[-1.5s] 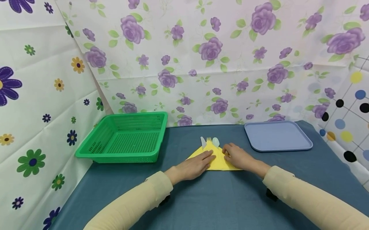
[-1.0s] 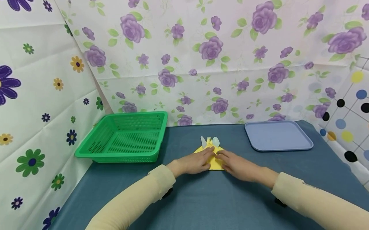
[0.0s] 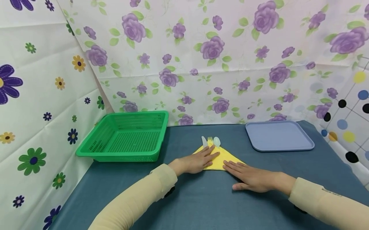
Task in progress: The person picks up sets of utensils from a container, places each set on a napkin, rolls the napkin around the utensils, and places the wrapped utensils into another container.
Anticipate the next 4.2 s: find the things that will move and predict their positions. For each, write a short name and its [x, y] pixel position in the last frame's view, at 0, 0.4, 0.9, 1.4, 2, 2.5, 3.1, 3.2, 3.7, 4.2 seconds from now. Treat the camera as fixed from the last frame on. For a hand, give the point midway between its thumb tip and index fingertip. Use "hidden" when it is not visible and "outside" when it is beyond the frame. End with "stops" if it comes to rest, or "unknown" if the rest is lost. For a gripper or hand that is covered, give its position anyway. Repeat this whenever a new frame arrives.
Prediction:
right hand: [225, 175] [233, 176] [241, 177] [223, 163] [216, 158] [215, 158] stops

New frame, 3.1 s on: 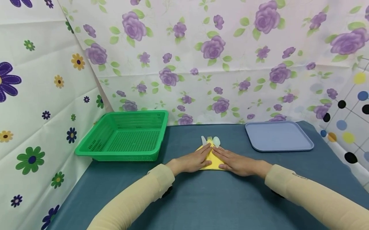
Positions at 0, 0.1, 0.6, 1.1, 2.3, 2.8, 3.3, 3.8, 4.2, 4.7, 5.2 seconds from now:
left hand: [209, 153] [209, 153] [211, 170] [205, 173] [183, 172] [199, 158] [207, 154] [209, 156] unknown

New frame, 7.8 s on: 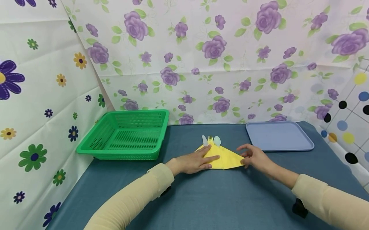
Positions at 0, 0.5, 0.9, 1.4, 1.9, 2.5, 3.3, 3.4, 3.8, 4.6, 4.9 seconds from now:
yellow napkin: [219, 158] [218, 158] [218, 158] [218, 157] [217, 159] [215, 159] stops
right hand: [234, 155] [232, 151] [230, 150] [225, 153] [220, 157] [216, 158] [212, 159] [212, 159] [211, 159] [211, 156] [210, 155]

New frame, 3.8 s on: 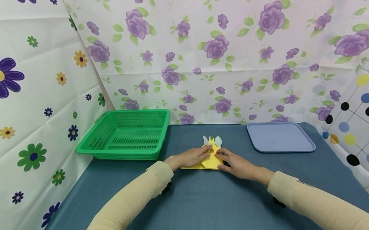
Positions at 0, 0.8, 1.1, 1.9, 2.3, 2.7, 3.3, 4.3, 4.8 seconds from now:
left hand: [209, 150] [208, 167] [206, 167] [208, 164] stops

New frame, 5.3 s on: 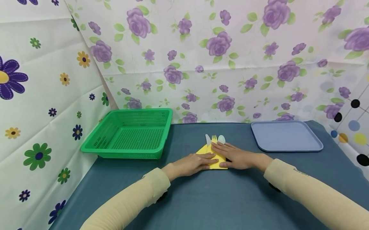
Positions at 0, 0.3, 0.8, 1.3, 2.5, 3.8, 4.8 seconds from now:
left hand: [212, 162] [211, 162] [205, 168] [204, 164] [185, 162] [190, 157] [205, 153]

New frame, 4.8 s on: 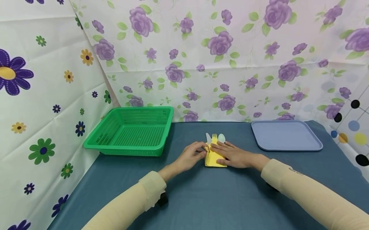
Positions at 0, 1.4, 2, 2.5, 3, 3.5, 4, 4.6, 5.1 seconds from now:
left hand: [205, 151] [214, 159] [216, 160] [213, 162] stops
right hand: [211, 153] [211, 143] [211, 144] [212, 148] [213, 150] [213, 151] [214, 152] [213, 150] [212, 149]

